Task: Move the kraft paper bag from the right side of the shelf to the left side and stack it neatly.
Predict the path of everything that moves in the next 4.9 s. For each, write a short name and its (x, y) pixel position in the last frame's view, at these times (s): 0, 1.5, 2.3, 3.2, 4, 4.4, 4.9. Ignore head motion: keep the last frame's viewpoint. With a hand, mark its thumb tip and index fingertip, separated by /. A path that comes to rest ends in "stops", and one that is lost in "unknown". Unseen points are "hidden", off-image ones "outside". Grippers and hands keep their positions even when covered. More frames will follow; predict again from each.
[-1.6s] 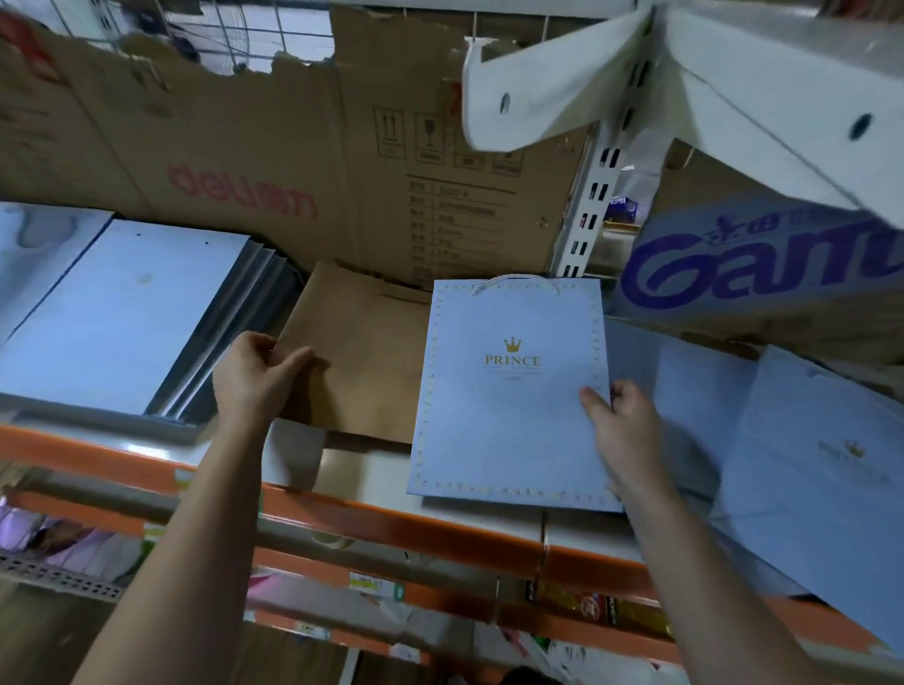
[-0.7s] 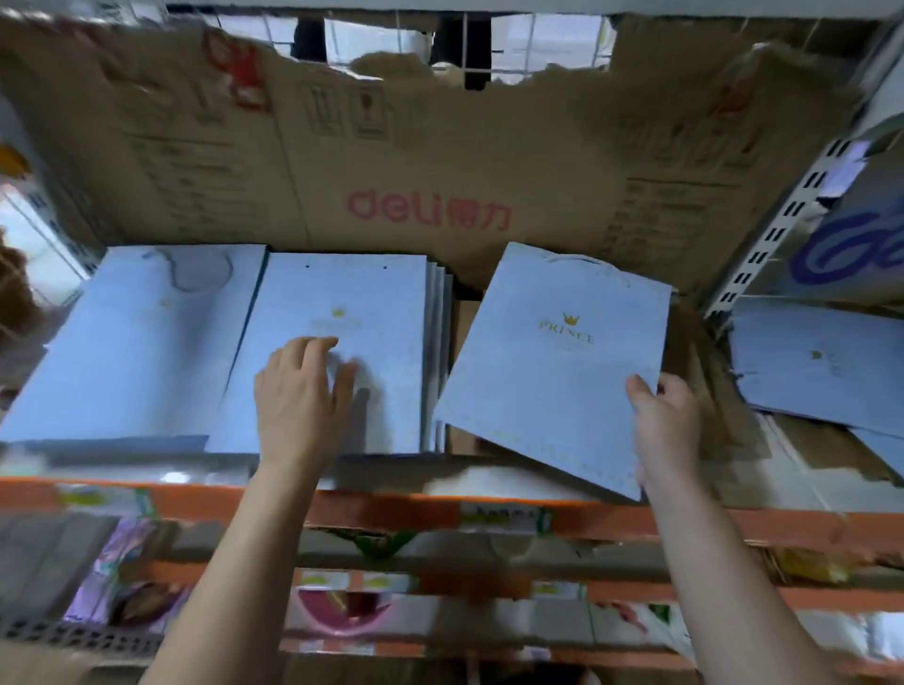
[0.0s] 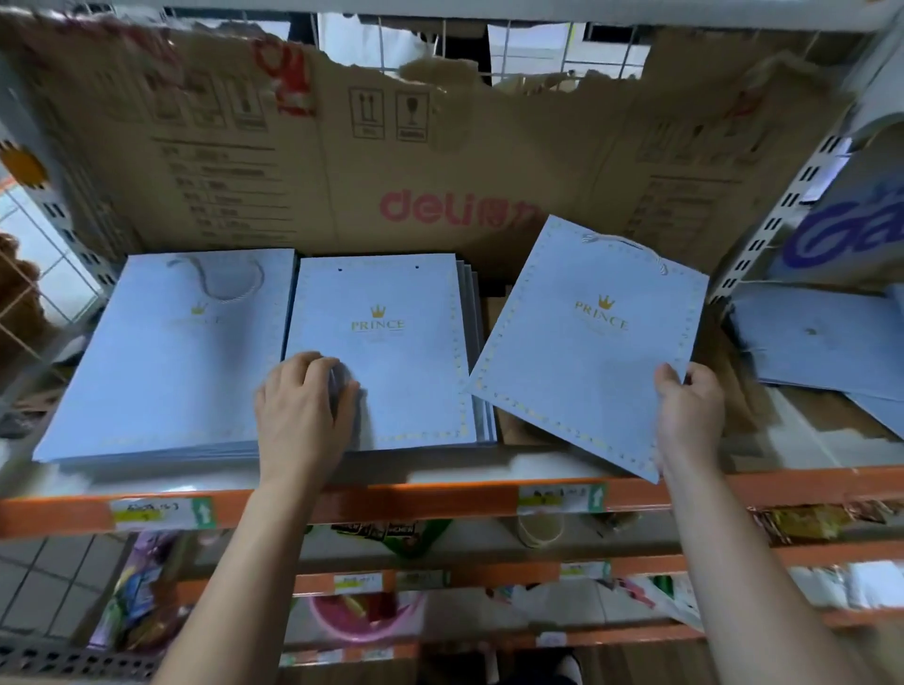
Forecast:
blue Prince gift bag with handle: (593, 343) (617, 351) (370, 353) (359, 339) stops
left hand: (348, 385)/(332, 371) (505, 376)/(484, 340) (254, 407)/(251, 406) (587, 393)/(569, 360) outside outside outside
right hand: (663, 363)/(657, 363) (685, 352)/(683, 353) (424, 339)/(462, 343) (734, 389)/(725, 385) outside outside outside

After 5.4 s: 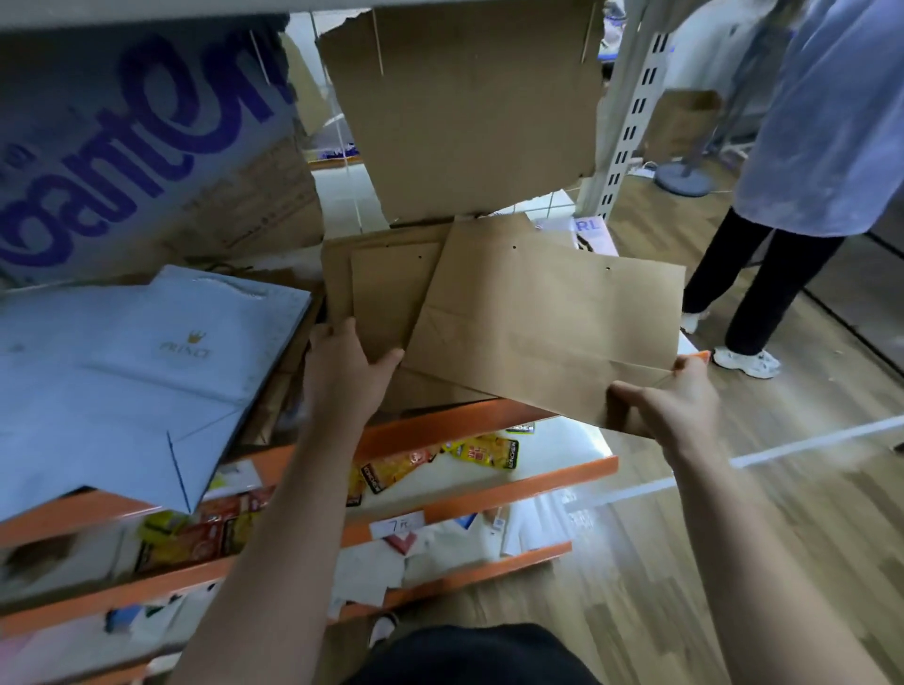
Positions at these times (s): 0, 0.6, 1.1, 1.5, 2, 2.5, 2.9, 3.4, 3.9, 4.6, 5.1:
brown kraft paper bag: (544, 325) (423, 307) (86, 387) outside outside outside outside outside outside outside outside
brown kraft paper bag: (393, 311) (255, 329) outside outside outside outside outside outside outside outside outside
left hand: (400, 346)/(352, 318) (231, 367)/(219, 351) outside outside outside outside outside outside outside outside outside
right hand: (616, 387)/(654, 368) (543, 360)/(548, 341) (203, 388)/(209, 365) outside outside outside outside outside outside outside outside

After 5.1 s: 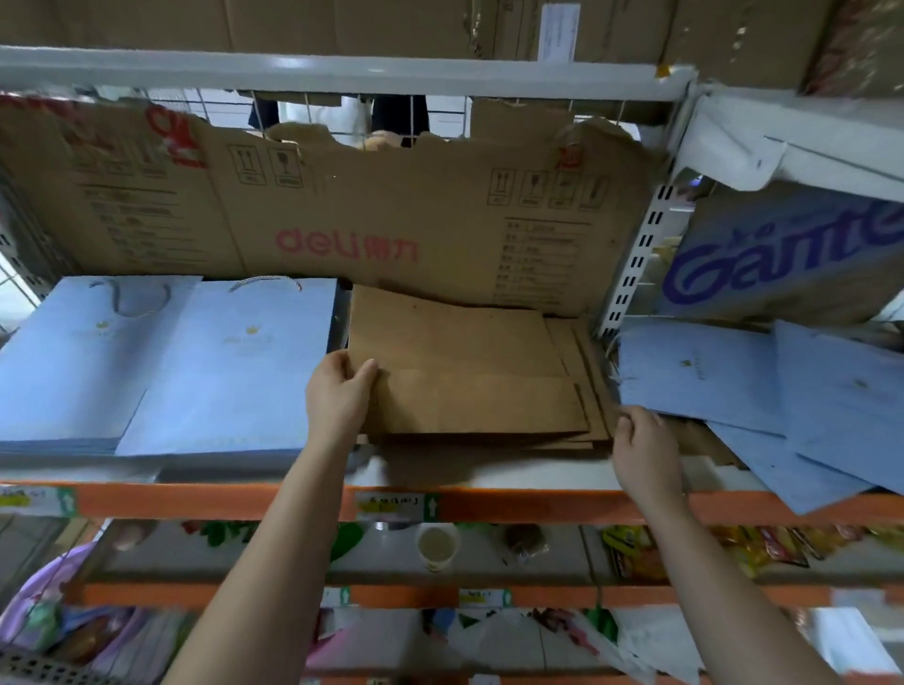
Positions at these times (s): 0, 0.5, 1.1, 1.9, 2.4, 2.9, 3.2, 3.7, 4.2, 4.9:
brown kraft paper bag: (463, 367) (488, 380) stops
blue Prince gift bag with twisted handle: (847, 403) (847, 403) (847, 403) (839, 418) (846, 398) (812, 403) (808, 402) (818, 396) (812, 397) (811, 398)
blue Prince gift bag: (699, 371) (699, 371) (699, 371) (699, 371) (699, 371) (682, 381) (686, 378) (679, 366) (714, 401) (707, 380)
left hand: (376, 359)/(364, 361) (427, 388)/(400, 345) (612, 420)/(611, 393) (770, 419)/(757, 390) (751, 400)/(744, 372) (752, 421)/(737, 409) (757, 410)/(713, 404) (768, 401)/(720, 394) (779, 431)/(759, 389) (814, 417)/(786, 390)
right hand: (624, 418)/(617, 409) (630, 442)/(623, 422) (747, 462)/(745, 437) outside outside outside outside outside outside (895, 491)/(832, 401)

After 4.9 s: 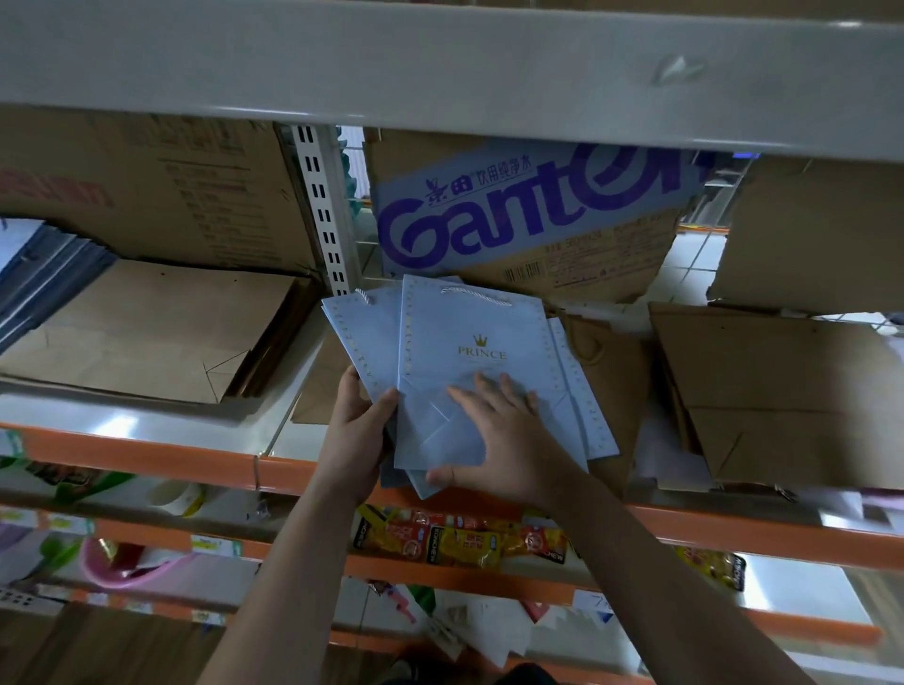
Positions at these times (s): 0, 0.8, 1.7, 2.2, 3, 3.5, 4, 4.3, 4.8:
blue Prince gift bag with twisted handle: (480, 374) (558, 297) (429, 386) (128, 412) outside outside outside outside outside
blue Prince gift bag: (370, 346) (420, 377) (300, 439) outside outside outside outside outside outside
left hand: (394, 388)/(388, 358) (378, 384)/(373, 351) (263, 427)/(260, 397) outside outside outside outside outside outside
right hand: (424, 474)/(450, 375) (621, 320)/(664, 274) (490, 390)/(489, 379) (241, 384)/(234, 386) outside outside outside outside outside

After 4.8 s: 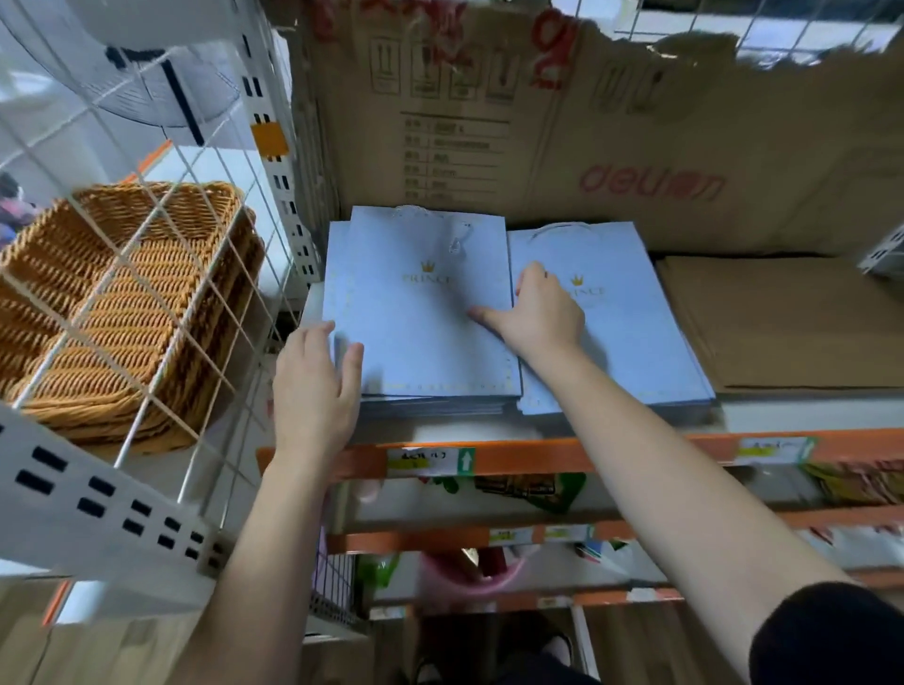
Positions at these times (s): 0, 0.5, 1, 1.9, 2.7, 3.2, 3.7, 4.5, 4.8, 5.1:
blue Prince gift bag with twisted handle: (431, 301) (397, 294) stops
left hand: (353, 346)/(330, 329) (637, 345)/(615, 330) outside outside outside outside outside outside (866, 329)/(845, 332) (823, 325)/(767, 320)
right hand: (471, 305)/(523, 292) (732, 365)/(736, 345) outside outside outside outside outside outside outside outside

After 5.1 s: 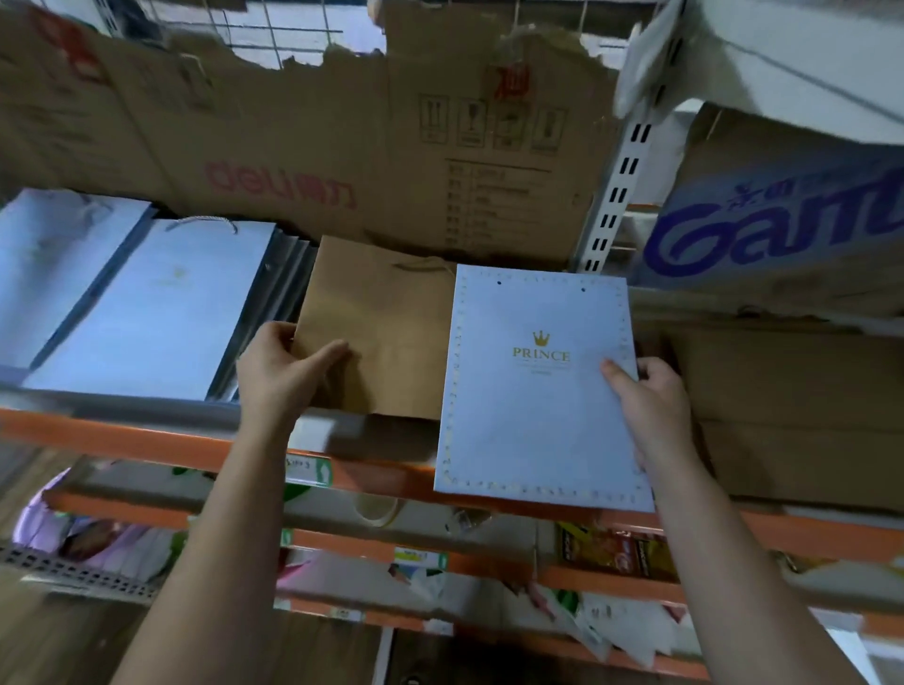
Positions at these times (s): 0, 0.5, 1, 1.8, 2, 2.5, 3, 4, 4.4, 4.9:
blue Prince gift bag without handle: (541, 386) (530, 385) (408, 356) (136, 303) (133, 305) (131, 290) (130, 291) hidden hidden hidden
kraft paper bag with cord handle: (384, 328) (386, 340) (292, 338) (292, 338) (292, 338) (292, 338) (292, 338) (292, 338) hidden hidden
left hand: (348, 339)/(305, 327) (338, 352)/(288, 337) (247, 348)/(234, 334) (34, 320)/(45, 309) (37, 318)/(52, 306) (47, 316)/(69, 305) (259, 341)/(268, 320) (875, 489)/(859, 454) outside outside
right hand: (602, 357)/(611, 368) (592, 353)/(600, 362) (478, 330)/(482, 331) (222, 285)/(242, 289) (226, 289)/(253, 300) (229, 281)/(268, 292) (379, 330)/(398, 325) outside outside outside

